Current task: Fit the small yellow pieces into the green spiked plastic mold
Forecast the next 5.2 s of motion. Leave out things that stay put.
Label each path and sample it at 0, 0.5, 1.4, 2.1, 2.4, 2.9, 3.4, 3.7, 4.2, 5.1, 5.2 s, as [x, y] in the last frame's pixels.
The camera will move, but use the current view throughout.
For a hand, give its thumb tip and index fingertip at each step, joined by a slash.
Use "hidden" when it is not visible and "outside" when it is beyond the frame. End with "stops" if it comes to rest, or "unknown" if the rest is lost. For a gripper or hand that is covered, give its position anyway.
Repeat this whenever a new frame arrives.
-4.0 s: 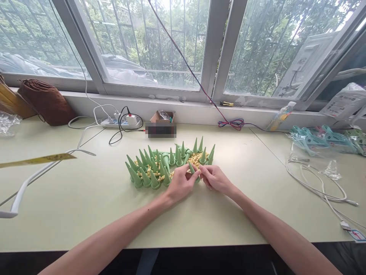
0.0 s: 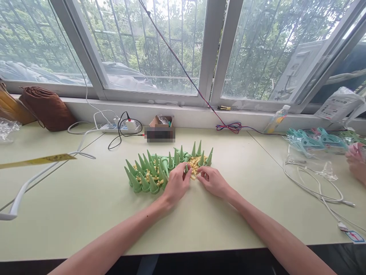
left hand: [193, 170]/[192, 172] [191, 168]/[191, 169] [192, 169]/[190, 161] [197, 181]/[200, 181] [198, 176]/[200, 175] [197, 175]/[199, 174] [199, 176]/[200, 174] [199, 179]/[200, 176] [199, 177]/[201, 178] [199, 177]/[201, 181] [199, 178]/[201, 181]

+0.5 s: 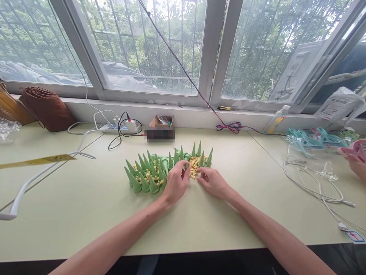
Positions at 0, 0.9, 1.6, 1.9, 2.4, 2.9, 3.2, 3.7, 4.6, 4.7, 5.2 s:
small yellow plastic piece: [195, 176] [195, 176] [199, 176] [196, 171] [198, 170] [198, 170] [198, 171] stops
left hand: [191, 168]/[192, 169] [192, 170]/[190, 162] [197, 181]/[200, 181] [198, 176]/[200, 176] [197, 176]/[199, 174] [199, 177]/[200, 175] [199, 179]/[200, 177] [199, 177]/[201, 178] [199, 177]/[201, 181] stops
right hand: [199, 177]/[196, 175] [199, 178]/[194, 176] [199, 176]/[202, 178] [199, 171]/[203, 174] [200, 171]/[201, 175] [200, 171]/[200, 176] stops

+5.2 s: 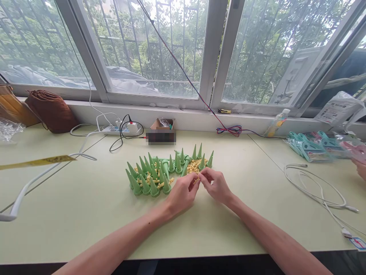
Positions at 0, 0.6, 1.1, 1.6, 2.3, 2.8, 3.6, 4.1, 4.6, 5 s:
left hand: [200, 181]/[201, 184] [199, 182]/[200, 186] [199, 183]/[199, 187] [199, 182]/[198, 187] [199, 183]/[199, 188] [199, 183]/[198, 188] [198, 183]/[197, 189] [199, 185]/[197, 190] [199, 182]/[198, 188] [200, 181]/[198, 187]

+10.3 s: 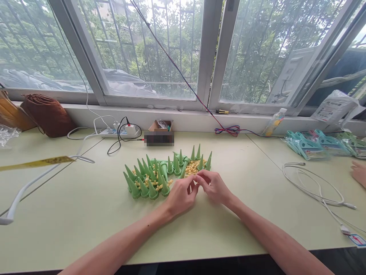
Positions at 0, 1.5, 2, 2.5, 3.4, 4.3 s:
right hand: [196, 176]/[195, 182] [196, 177]/[195, 183] [196, 177]/[194, 183] [196, 177]/[195, 184] [196, 177]/[196, 184] [197, 178]/[199, 188]

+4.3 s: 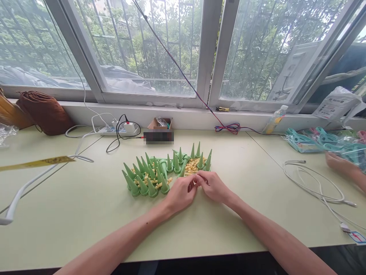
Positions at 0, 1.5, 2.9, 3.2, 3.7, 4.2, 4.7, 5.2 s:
small yellow plastic piece: hidden [193, 172] [189, 181] [189, 175] stops
left hand: [195, 184]/[198, 188] [192, 175]/[190, 174] [188, 168]/[186, 176] [184, 165]/[185, 169] [187, 168]/[181, 180] [185, 169]/[184, 160] [199, 190]/[203, 192] [196, 187]/[199, 183]
right hand: [196, 176]/[199, 186] [201, 168]/[201, 169] [203, 167]/[200, 168] [204, 166]/[201, 168] [203, 166]/[200, 169] [203, 166]/[200, 169] [202, 167]/[200, 170] [201, 171]/[197, 173]

